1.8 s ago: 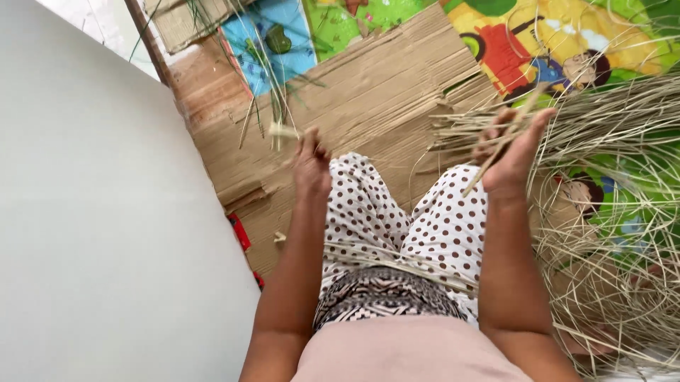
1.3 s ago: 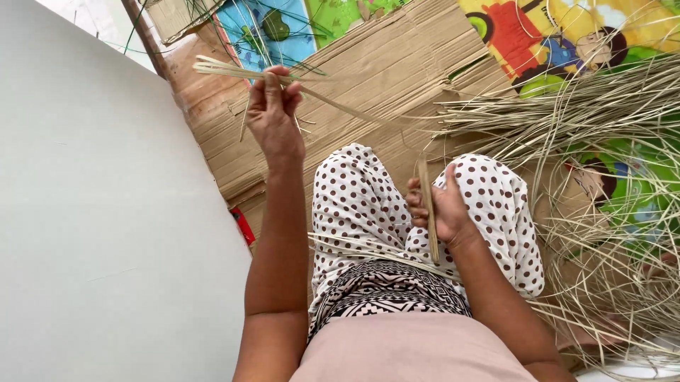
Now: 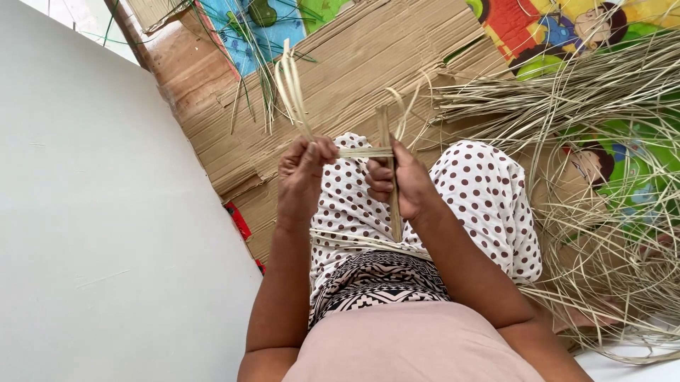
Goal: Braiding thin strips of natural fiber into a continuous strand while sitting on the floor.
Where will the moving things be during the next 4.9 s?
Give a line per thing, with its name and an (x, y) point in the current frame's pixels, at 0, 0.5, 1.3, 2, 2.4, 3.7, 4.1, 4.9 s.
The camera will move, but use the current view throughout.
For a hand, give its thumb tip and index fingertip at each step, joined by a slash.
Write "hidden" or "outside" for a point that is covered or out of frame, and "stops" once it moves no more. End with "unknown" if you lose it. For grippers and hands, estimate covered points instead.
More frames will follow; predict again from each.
flat bamboo scraper stick: (390, 172) (413, 172) (386, 145) (430, 162) (406, 140) (464, 140) (435, 165) (406, 137)
small bunch of pale fiber strips: (345, 153) (327, 143) (325, 176) (378, 161) (402, 164) (399, 155) (385, 137) (395, 145)
left hand: (312, 144)/(325, 155) (230, 137)/(244, 147) (383, 157)/(380, 150) (354, 166)/(351, 173) (403, 161)/(398, 156) (364, 170)/(368, 181) (380, 148)/(380, 154) (390, 151)/(387, 161)
right hand: (393, 131)/(388, 161) (417, 128)/(414, 155) (392, 143)/(382, 171) (434, 128)/(421, 148) (415, 136)/(404, 168) (473, 101)/(458, 130) (420, 155)/(408, 166) (391, 120)/(404, 134)

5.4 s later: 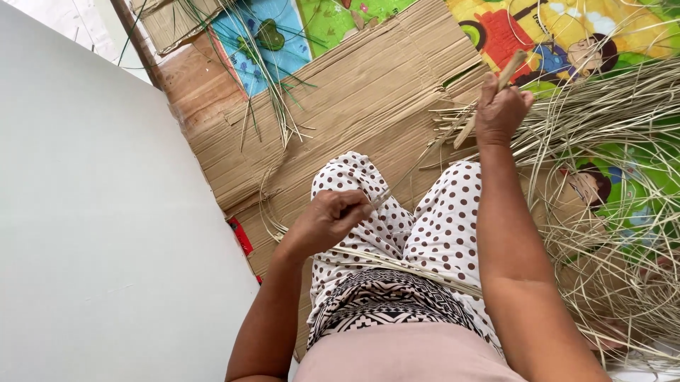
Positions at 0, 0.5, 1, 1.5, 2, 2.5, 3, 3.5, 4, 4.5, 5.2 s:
flat bamboo scraper stick: (490, 99) (376, 198) (386, 185) (436, 190) (393, 180) (408, 200) (427, 196) (427, 205) (385, 183) (447, 164) (509, 135)
small bunch of pale fiber strips: (395, 186) (366, 180) (376, 203) (371, 204) (397, 201) (391, 206) (382, 202) (369, 172) (372, 187) (375, 175) (371, 167)
left hand: (366, 208)/(366, 223) (361, 182)/(369, 195) (366, 207)/(367, 219) (309, 224)/(310, 234) (397, 205)/(398, 200) (377, 211)/(375, 221) (343, 211)/(342, 220) (343, 191)/(350, 199) (360, 192)/(365, 201) (323, 199)/(327, 207) (277, 201)/(280, 205)
right hand: (483, 72)/(487, 98) (385, 201)/(382, 221) (390, 167)/(382, 200) (438, 153)/(434, 190) (407, 177)/(400, 204) (406, 165)/(404, 202) (430, 159)/(422, 192) (419, 167)/(392, 187) (394, 184)/(377, 170) (449, 154)/(437, 138) (512, 119)/(495, 107)

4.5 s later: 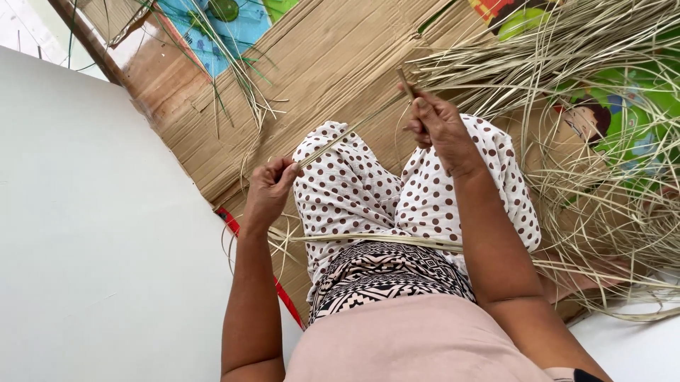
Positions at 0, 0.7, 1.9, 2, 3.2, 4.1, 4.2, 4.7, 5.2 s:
flat bamboo scraper stick: (419, 108) (479, 66) (345, 119) (352, 116) (374, 119) (537, 116) (545, 125) (534, 116) (301, 137)
small bunch of pale fiber strips: (345, 133) (340, 124) (332, 145) (328, 146) (355, 147) (272, 180) (255, 147) (241, 133) (286, 135)
left hand: (297, 167)/(302, 174) (253, 176)/(256, 180) (314, 157)/(316, 163) (308, 160)/(309, 167) (335, 159)/(338, 169) (348, 155)/(361, 143) (286, 135)/(291, 128) (246, 152)/(244, 150) (300, 141)/(296, 146)
right hand: (419, 98)/(404, 82) (480, 47)/(462, 38) (350, 104)/(345, 140) (357, 100)/(353, 137) (377, 101)/(376, 137) (564, 64)/(566, 74) (583, 70)/(568, 84) (556, 72)/(537, 95) (284, 135)/(286, 120)

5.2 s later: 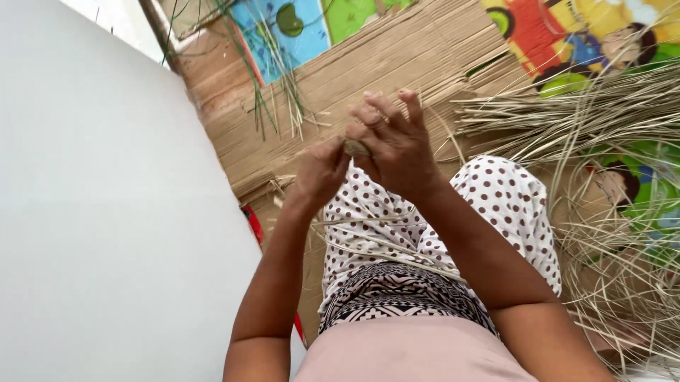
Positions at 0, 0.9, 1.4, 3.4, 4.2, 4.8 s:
flat bamboo scraper stick: (359, 147) (434, 105) (504, 119) hidden (415, 166) (457, 208)
small bunch of pale fiber strips: (342, 143) (404, 149) (381, 146) (388, 153) (386, 164) (401, 175)
left hand: (351, 152)/(345, 155) (401, 148)/(397, 155) (367, 160)/(371, 177) (362, 144)/(380, 149) (373, 151)/(377, 153) (396, 183)/(405, 157)
right hand: (345, 143)/(349, 129) (427, 84)/(425, 101) (510, 103)/(500, 78) (665, 210)/(671, 193) (399, 170)/(417, 187) (433, 179)/(450, 202)

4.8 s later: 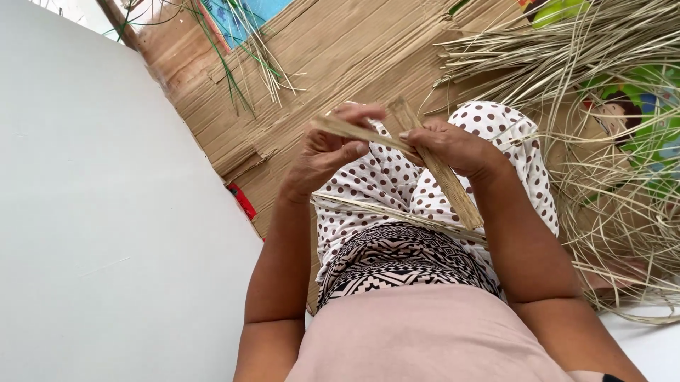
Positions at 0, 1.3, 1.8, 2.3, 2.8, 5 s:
flat bamboo scraper stick: (436, 164) (486, 75) (438, 120) (442, 113) (473, 111) (532, 89)
small bunch of pale fiber strips: (372, 137) (359, 100) (415, 99) (429, 118) (403, 118) (260, 93)
left hand: (367, 146)/(373, 116) (241, 115)/(247, 112) (390, 109)/(400, 103) (422, 125)/(423, 134) (346, 121)/(354, 101) (147, 123)/(195, 82)
right hand: (407, 137)/(428, 159) (486, 48)/(477, 76) (418, 107)/(435, 125) (434, 90)/(441, 116) (463, 84)/(473, 115) (551, 13)/(544, 46)

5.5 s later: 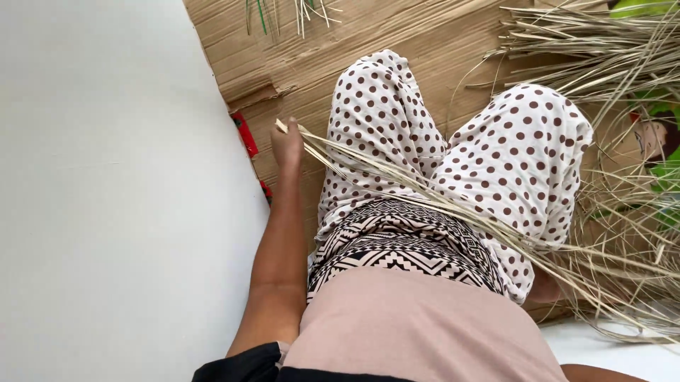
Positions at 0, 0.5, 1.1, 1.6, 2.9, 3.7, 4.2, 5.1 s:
flat bamboo scraper stick: (638, 106) (619, 118) (612, 84) hidden (501, 97) (427, 82) (456, 125) (547, 101)
small bunch of pale fiber strips: (398, 178) (409, 200) (425, 184) stops
single pale fiber strip: hidden hidden hidden (651, 99) (461, 70) (418, 31) (458, 29) (462, 67)
left hand: (293, 119)/(291, 128) (302, 129)/(307, 132) (433, 118)/(420, 76) (424, 115)/(410, 82) (407, 75)/(417, 77) (411, 74)/(407, 80) (443, 69)/(443, 82) (395, 74)/(394, 79)

